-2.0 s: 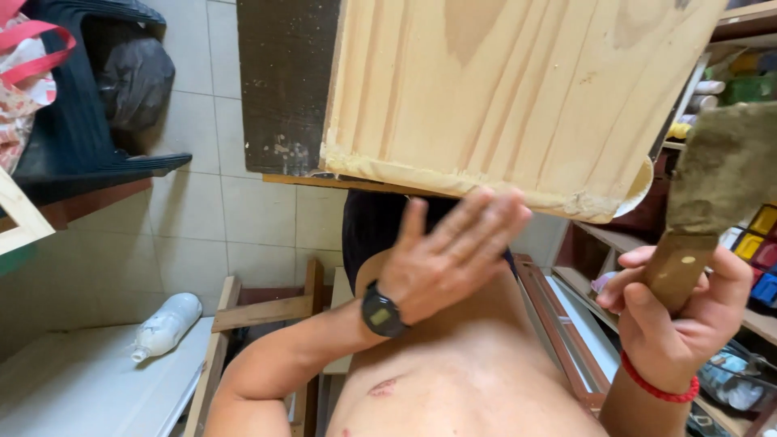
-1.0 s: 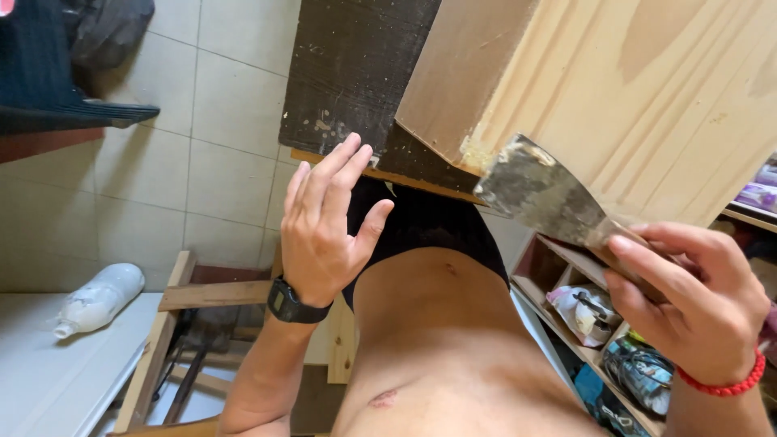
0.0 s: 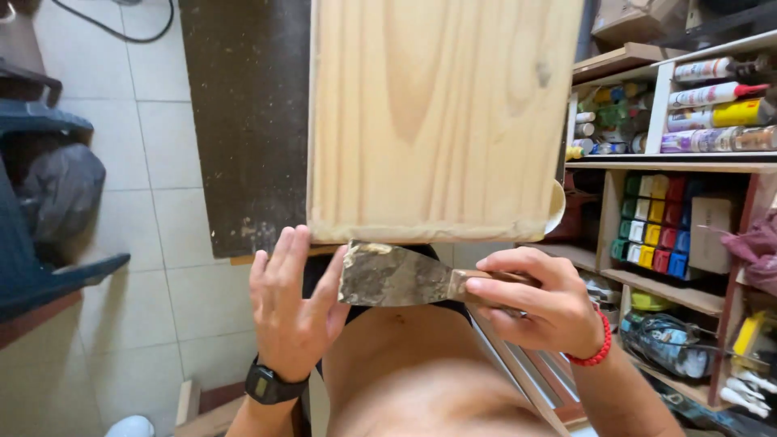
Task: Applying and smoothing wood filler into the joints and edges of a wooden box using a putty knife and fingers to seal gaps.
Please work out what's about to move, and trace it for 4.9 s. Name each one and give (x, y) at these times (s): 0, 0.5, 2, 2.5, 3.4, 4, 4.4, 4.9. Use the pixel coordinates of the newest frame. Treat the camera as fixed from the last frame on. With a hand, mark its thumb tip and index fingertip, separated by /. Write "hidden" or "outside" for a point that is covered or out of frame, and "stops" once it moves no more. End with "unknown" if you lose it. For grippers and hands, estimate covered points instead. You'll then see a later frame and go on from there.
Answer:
putty knife with wooden handle: (425, 280) (552, 253) (672, 172) (644, 158) (564, 155) (615, 193) (621, 186) (619, 180)
pine wooden box: (439, 115) (439, 115) (404, 43) (367, 169) stops
left hand: (321, 284)/(344, 251) (398, 257)/(353, 218) (549, 163)/(573, 76) (599, 177)/(582, 137) (538, 247)/(512, 238) (582, 229)/(590, 215) (530, 206)/(531, 211) (524, 204)/(524, 213)
right hand: (486, 296)/(473, 287) (589, 274)/(597, 250) (693, 194)/(706, 175) (663, 182)/(659, 159) (585, 180)/(590, 148) (639, 213)/(623, 196) (638, 208)/(629, 191) (634, 201)/(626, 183)

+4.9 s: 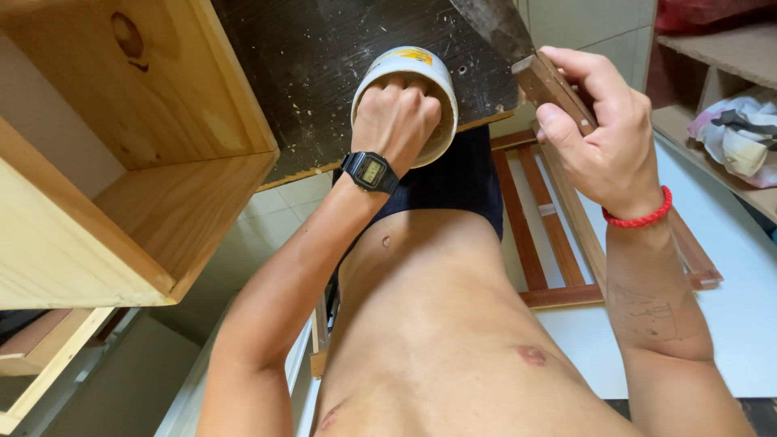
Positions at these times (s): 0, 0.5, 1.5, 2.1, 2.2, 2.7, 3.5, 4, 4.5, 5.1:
putty knife with wooden handle: (522, 58) (403, 32) hidden hidden hidden hidden hidden hidden hidden hidden
pine wooden box: (115, 152) (115, 152) (115, 152) (115, 152) (115, 152) (53, 197) stops
left hand: (418, 105)/(415, 125) (407, 157)/(399, 154) (245, 301)/(255, 290) (169, 375)/(161, 358) (99, 375)/(47, 374) (64, 301)/outside (56, 302)/outside (51, 297)/outside (53, 296)/outside (50, 297)/outside
right hand: (549, 108)/(546, 57) (442, 53)/(430, 25) (241, 298)/(231, 284) (145, 286)/(149, 280) (139, 291)/(142, 283) (145, 293)/(139, 285) (152, 297)/(174, 291) (156, 293)/(166, 280) (152, 289)/(159, 278) (145, 288)/(154, 283)

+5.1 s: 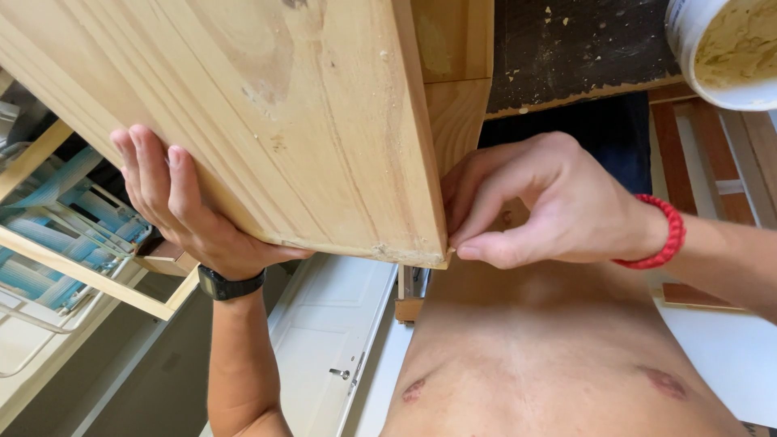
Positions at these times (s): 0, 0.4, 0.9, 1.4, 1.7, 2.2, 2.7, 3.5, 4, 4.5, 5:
pine wooden box: (285, 115) (285, 112) (282, 111) (282, 114) (280, 113) (284, 115) (280, 107) (309, 58) (300, 97) (315, 149) (301, 137)
left hand: (317, 243)/(176, 155) (313, 244)/(177, 154) (314, 247)/(178, 153) (316, 240)/(182, 155) (316, 241)/(183, 154) (320, 242)/(184, 157) (321, 241)/(186, 153) (351, 257)/(209, 168) (341, 281)/(208, 177) (330, 291)/(191, 210) (182, 264)/(126, 213)
right hand: (455, 255)/(461, 249) (455, 254)/(441, 229) (450, 262)/(445, 247) (445, 264)/(443, 250) (444, 262)/(442, 246) (448, 263)/(433, 235) (457, 248)/(442, 237) (731, 31)/outside outside outside outside

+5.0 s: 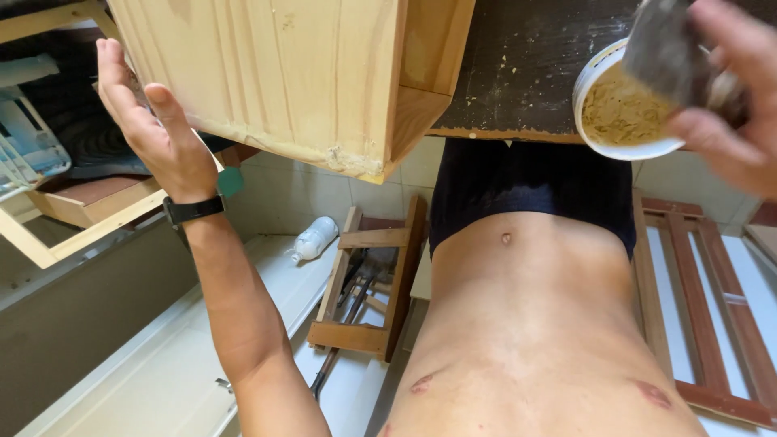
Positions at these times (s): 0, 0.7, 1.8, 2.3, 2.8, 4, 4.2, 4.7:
putty knife with wooden handle: (686, 67) (565, 101) (418, 153) (407, 135) (402, 135) (402, 130) stops
pine wooden box: (297, 73) (297, 73) (297, 73) (278, 36) (280, 38) (277, 29) stops
left hand: (148, 93)/(108, 42) (475, 275)/(445, 225) (192, 121)/(131, 62) (199, 65)/outside (204, 75)/outside (199, 71)/outside (199, 64)/outside (193, 58)/outside
right hand: (684, 110)/(691, 6) (553, 141)/(519, 123) (429, 174)/(419, 157) (413, 161)/(397, 142) (403, 160)/(398, 142) (401, 160)/(395, 141) (408, 156)/(397, 143) (412, 155)/(397, 143)

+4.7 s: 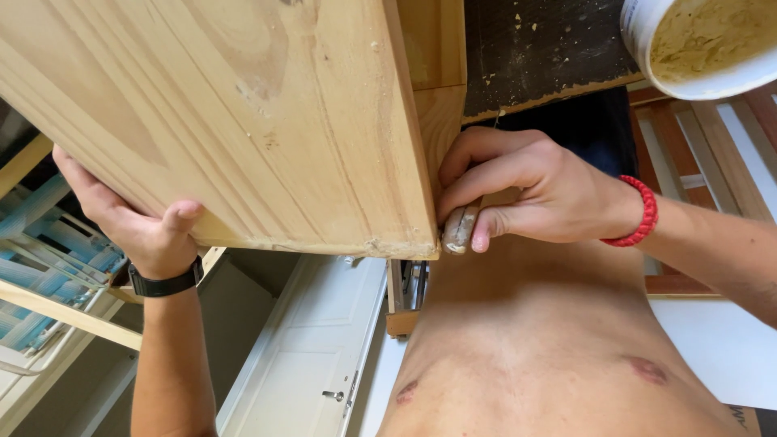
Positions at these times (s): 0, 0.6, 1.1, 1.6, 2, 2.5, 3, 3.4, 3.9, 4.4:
pine wooden box: (255, 115) (255, 124) (253, 125) (254, 126) (255, 129) (253, 129) (258, 127) (262, 133) (261, 141) (261, 147)
left hand: (193, 208)/(76, 121) (199, 209)/(85, 129) (194, 211)/(90, 130) (190, 210)/(88, 128) (195, 210)/(92, 133) (191, 214)/(86, 127) (188, 211)/(89, 121) (187, 211)/(94, 124) (192, 211)/(102, 129) (185, 207)/(99, 131)
right hand: (473, 242)/(443, 216) (453, 246)/(438, 221) (467, 248)/(435, 223) (467, 256)/(436, 225) (451, 249)/(438, 227) (478, 253)/(440, 227) (488, 243)/(448, 217) (470, 243)/(441, 221) (462, 248)/(460, 235) (461, 255)/(450, 228)

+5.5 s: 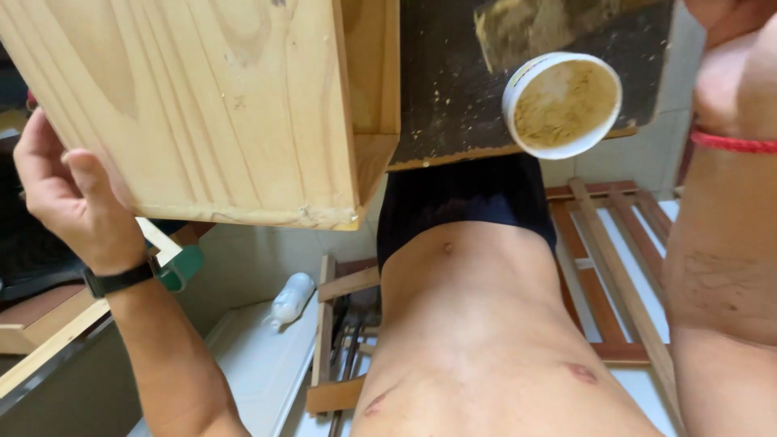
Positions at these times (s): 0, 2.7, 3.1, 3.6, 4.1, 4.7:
putty knife with wooden handle: (565, 24) (430, 147) (525, 153) (522, 168) (512, 183) (483, 195)
pine wooden box: (218, 103) hidden (195, 159) (205, 149) (217, 136) (224, 135)
right hand: outside (432, 117)/(437, 86) (468, 68)/(469, 52) (469, 81)/(470, 68) (475, 98)/(474, 87) (479, 101)/(477, 90)

